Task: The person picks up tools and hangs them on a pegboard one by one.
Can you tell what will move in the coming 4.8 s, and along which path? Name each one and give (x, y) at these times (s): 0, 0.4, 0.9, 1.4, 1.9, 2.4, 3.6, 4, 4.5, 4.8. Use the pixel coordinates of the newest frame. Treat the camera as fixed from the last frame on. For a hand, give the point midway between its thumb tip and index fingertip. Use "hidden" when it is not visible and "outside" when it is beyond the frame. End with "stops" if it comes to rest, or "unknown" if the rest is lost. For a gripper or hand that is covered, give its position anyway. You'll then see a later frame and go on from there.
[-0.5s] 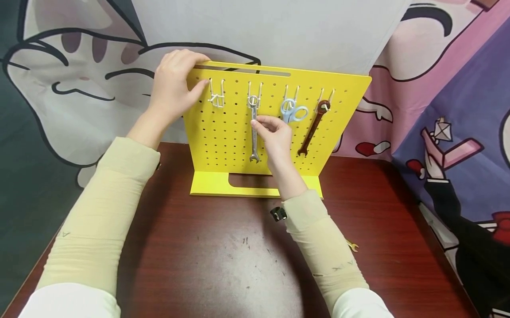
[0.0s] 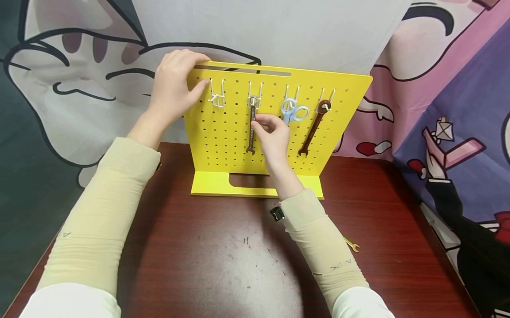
gold combination wrench: (351, 244) (351, 244) (351, 244) (351, 244) (351, 244) (351, 244) (333, 228) stops
right hand: (252, 118) (257, 120) (269, 137) (293, 164) (316, 189) (325, 212) (325, 223) stops

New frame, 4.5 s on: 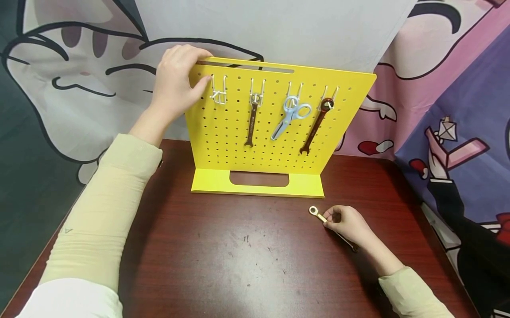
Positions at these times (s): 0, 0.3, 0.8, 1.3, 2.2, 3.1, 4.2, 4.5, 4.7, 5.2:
gold combination wrench: (334, 228) (333, 229) (332, 229) (326, 225) (297, 207) (265, 187) (228, 155) (225, 145) (223, 136) (223, 130)
right hand: (325, 223) (326, 224) (324, 223) (318, 219) (289, 202) (257, 181) (220, 146) (217, 133) (216, 125) (216, 117)

